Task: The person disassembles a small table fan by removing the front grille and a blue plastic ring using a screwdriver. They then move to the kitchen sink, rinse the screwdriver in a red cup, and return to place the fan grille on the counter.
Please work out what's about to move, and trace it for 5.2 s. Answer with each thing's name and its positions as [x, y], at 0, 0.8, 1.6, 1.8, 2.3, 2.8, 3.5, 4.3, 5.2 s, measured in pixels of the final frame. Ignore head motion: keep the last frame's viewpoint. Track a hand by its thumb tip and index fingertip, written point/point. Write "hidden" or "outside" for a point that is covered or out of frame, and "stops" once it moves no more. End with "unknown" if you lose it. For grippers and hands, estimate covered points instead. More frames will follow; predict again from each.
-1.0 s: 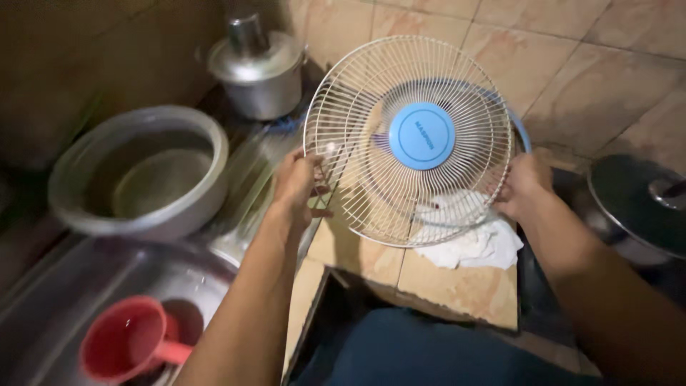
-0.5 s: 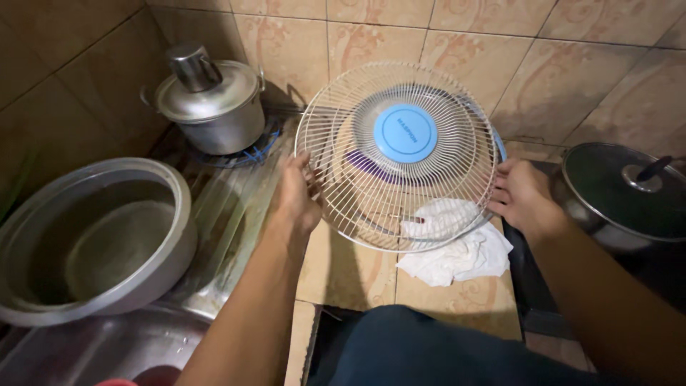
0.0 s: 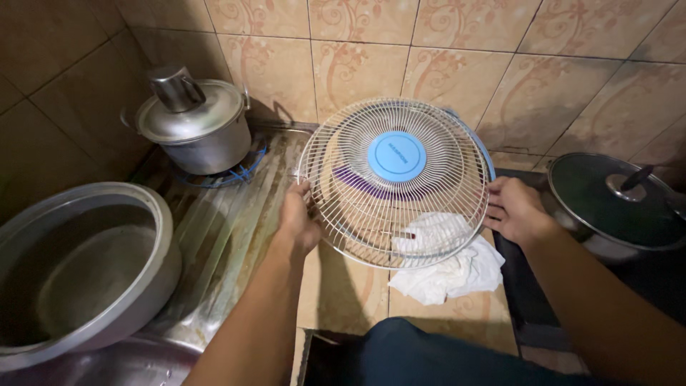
white wire fan grille with blue center cap: [393, 177] [391, 177] [384, 191] stops
left hand: [309, 182]/[310, 174] [313, 194]/[309, 189] [317, 201]/[286, 186] [316, 206]/[321, 199] [275, 197]/[318, 206] [290, 256]/[271, 230] [214, 317]/[176, 301] [218, 329]/[167, 322] [238, 343]/[212, 313]
right hand: [495, 186]/[485, 186] [479, 182]/[472, 184] [435, 164]/[434, 156] [374, 176]/[369, 169] [322, 219]/[299, 210] [273, 231]/[232, 260] [146, 363]/[145, 376] outside/[145, 384] [162, 376]/[159, 370]

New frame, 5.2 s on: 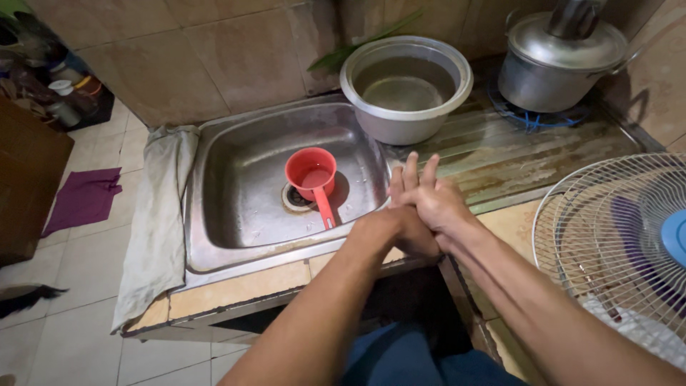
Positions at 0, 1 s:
left hand: [436, 239]/[448, 206] [548, 268]/[628, 305]
right hand: [398, 195]/[398, 191] [541, 249]/[533, 247]

